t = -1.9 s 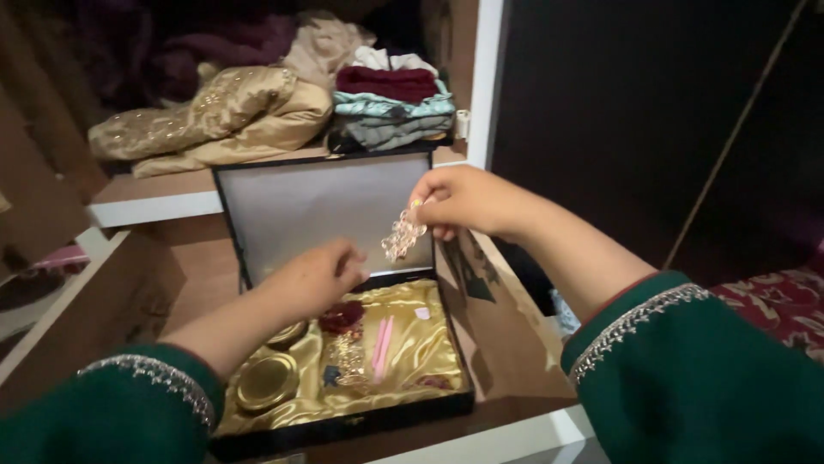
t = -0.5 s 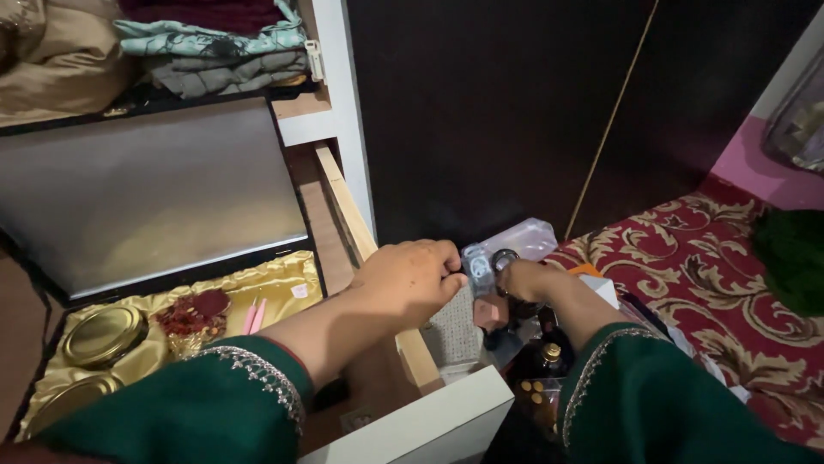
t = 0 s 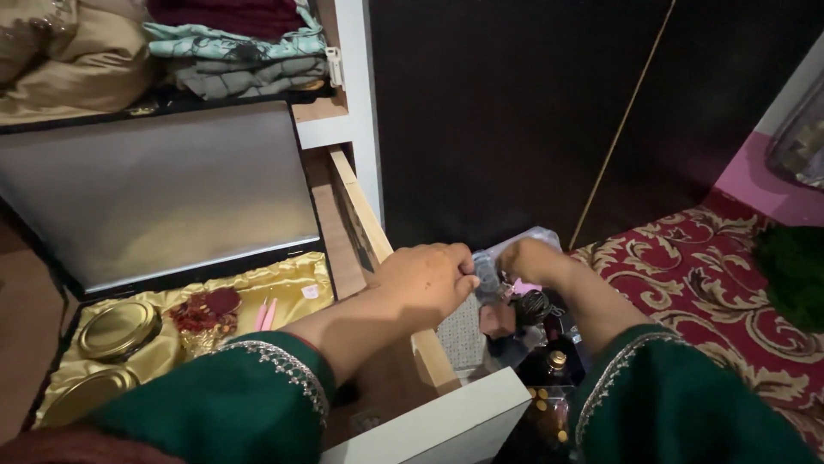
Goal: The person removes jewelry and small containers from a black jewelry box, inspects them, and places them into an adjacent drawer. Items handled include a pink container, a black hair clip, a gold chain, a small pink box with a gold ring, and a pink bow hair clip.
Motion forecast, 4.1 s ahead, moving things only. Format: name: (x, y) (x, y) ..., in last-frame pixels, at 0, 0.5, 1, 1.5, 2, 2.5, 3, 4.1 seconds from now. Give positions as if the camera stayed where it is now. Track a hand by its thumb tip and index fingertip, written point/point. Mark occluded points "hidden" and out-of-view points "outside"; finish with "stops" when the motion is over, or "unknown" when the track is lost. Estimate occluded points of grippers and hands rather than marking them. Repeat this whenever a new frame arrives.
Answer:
pink jeweled bow hair clip: (313, 376) (313, 376) (313, 376) (313, 376) (304, 399) (322, 389) (303, 373) (305, 356)
left hand: (470, 284)/(461, 278) (363, 247)/(368, 229) (161, 309)/(167, 286) (160, 402)/(171, 381) (172, 400)/(185, 383) (169, 405)/(182, 387) (149, 412)/(174, 393) (149, 409)/(174, 392)
right hand: (511, 270)/(502, 275) (387, 140)/(374, 136) (156, 279)/(166, 263) (277, 403)/(279, 411) (277, 431)/(268, 412) (298, 400)/(283, 398) (284, 361)/(269, 362) (261, 341)/(264, 340)

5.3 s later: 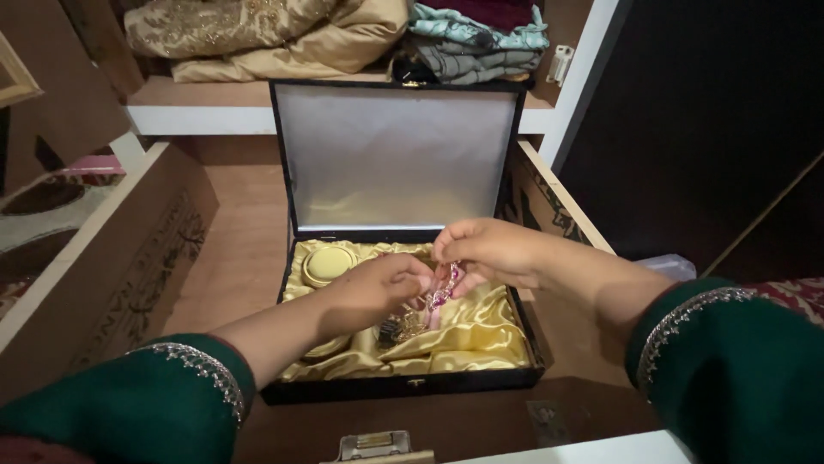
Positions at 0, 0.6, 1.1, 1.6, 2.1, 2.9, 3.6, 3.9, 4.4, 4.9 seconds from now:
pink jeweled bow hair clip: (444, 289) (436, 284) (431, 280) (433, 278) (433, 258) outside (776, 277) (722, 305) (766, 316) hidden
left hand: (421, 281)/(430, 277) (413, 276)/(424, 277) (410, 275)/(427, 279) (411, 276)/(420, 284) (400, 257)/(411, 257) (560, 160)/(574, 170) (721, 280)/(712, 284) (722, 288)/(711, 292) (728, 285)/(715, 288) (677, 256)/(666, 259)
right hand: (444, 251)/(437, 257) (435, 248)/(442, 262) (428, 245)/(443, 264) (434, 244)/(440, 263) (445, 232)/(436, 243) (679, 129)/(642, 129) (717, 280)/(711, 266) (684, 311)/(664, 304) (703, 303)/(686, 288) (689, 198)/(674, 196)

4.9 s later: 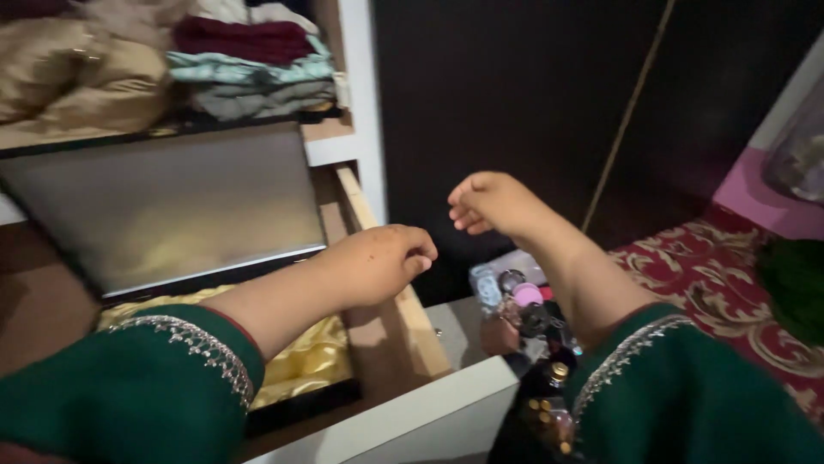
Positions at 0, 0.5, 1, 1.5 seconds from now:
left hand: (424, 260)/(426, 263) (224, 269)/(234, 262) (134, 339)/(143, 334) (128, 387)/(130, 404)
right hand: (463, 199)/(455, 199) (206, 200)/(199, 205) (175, 354)/(180, 357) (270, 414)/(264, 421)

